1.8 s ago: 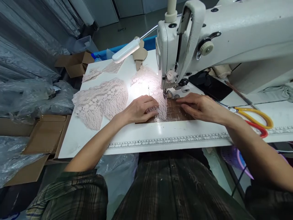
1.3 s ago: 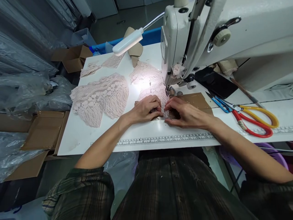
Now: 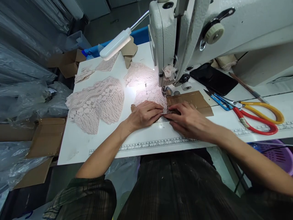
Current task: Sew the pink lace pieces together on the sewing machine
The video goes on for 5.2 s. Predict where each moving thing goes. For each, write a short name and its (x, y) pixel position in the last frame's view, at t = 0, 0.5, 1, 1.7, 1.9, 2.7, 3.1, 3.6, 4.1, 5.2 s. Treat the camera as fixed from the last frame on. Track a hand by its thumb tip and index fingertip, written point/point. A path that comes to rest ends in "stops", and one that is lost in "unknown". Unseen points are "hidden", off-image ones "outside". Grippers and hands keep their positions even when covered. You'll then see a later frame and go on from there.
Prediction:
pink lace piece: (152, 99) (153, 100) (153, 100) (152, 97) (152, 97) (150, 91) (151, 92) (151, 93) (152, 92) (149, 89)
left hand: (162, 114)/(163, 113) (161, 116)/(161, 116) (157, 122)/(162, 121) (158, 121)/(163, 116) (158, 119)/(163, 114) (163, 108)/(162, 108) (158, 97)/(158, 98) (161, 106)/(162, 107) (162, 107)/(163, 108) (162, 112)/(163, 110)
right hand: (172, 120)/(164, 115) (174, 107)/(164, 103) (174, 109)/(164, 108) (171, 108)/(164, 104) (170, 107)/(164, 102) (178, 100)/(172, 94) (174, 106)/(166, 100) (174, 112)/(164, 110) (173, 110)/(163, 108) (174, 107)/(164, 105)

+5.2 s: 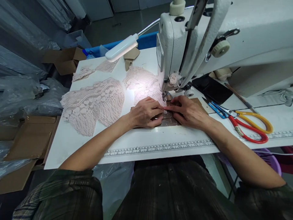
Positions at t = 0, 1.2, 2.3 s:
pink lace piece: (150, 94) (148, 89) (148, 88)
left hand: (162, 117)/(163, 115) (162, 116)/(164, 105) (162, 114)/(164, 102)
right hand: (174, 113)/(164, 109) (170, 110)/(163, 103) (173, 101)/(174, 102)

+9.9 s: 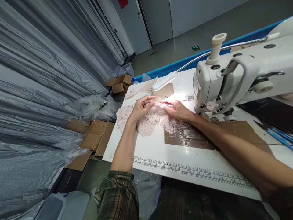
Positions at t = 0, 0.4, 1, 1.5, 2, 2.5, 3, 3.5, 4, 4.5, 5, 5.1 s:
pink lace piece: (157, 108) (157, 109) (159, 108) (160, 108) (163, 111) (161, 111) (162, 106) (163, 106) (164, 144) (195, 216) (184, 205) (181, 202)
tan fabric piece: (164, 91) (164, 91) (164, 91) (164, 91) (164, 91) (164, 91) (164, 91) (164, 91) (158, 119) (148, 162) stops
left hand: (155, 104)/(156, 99) (150, 101)/(151, 97) (151, 104)/(151, 97) (158, 109)/(155, 98) (161, 109)/(160, 96) (153, 111)/(156, 104) (149, 104)/(149, 108) (149, 105)/(150, 107) (153, 142)/(152, 136) outside/(186, 194) (180, 214)/(175, 188) (178, 212)/(172, 187)
right hand: (164, 108)/(161, 104) (168, 110)/(171, 110) (171, 107)/(173, 106) (170, 108)/(171, 106) (167, 110)/(166, 106) (170, 105)/(173, 104) (176, 98)/(175, 99) (174, 100)/(177, 98) (180, 155)/(180, 146) outside/(221, 203) (198, 197)/(192, 186) (195, 192)/(189, 185)

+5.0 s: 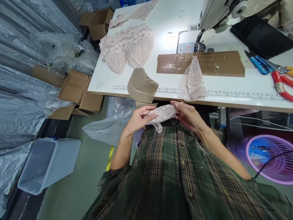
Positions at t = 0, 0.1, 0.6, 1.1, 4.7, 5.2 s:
pink lace piece: (163, 114) (160, 114) (162, 114) (161, 114) outside outside
left hand: (159, 117)/(157, 109) (157, 116)/(155, 109) (154, 116)/(154, 112) (153, 115)/(152, 114) (136, 31)/(132, 31) (131, 40)/(129, 43)
right hand: (176, 105)/(172, 104) (174, 103)/(170, 103) (177, 101)/(171, 103) (181, 99)/(169, 104) unknown

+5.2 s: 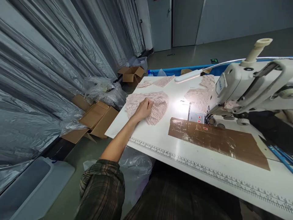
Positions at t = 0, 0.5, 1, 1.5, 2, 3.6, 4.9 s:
pink lace piece: (155, 108) (156, 108) (132, 100) (94, 110) (187, 140) (189, 134) (187, 134)
left hand: (152, 104)/(150, 107) (150, 106)/(157, 104) (133, 95)/(130, 91) (96, 102)/(88, 103) (190, 131)/(189, 111) (192, 131)/(189, 121) (185, 133)/(184, 120)

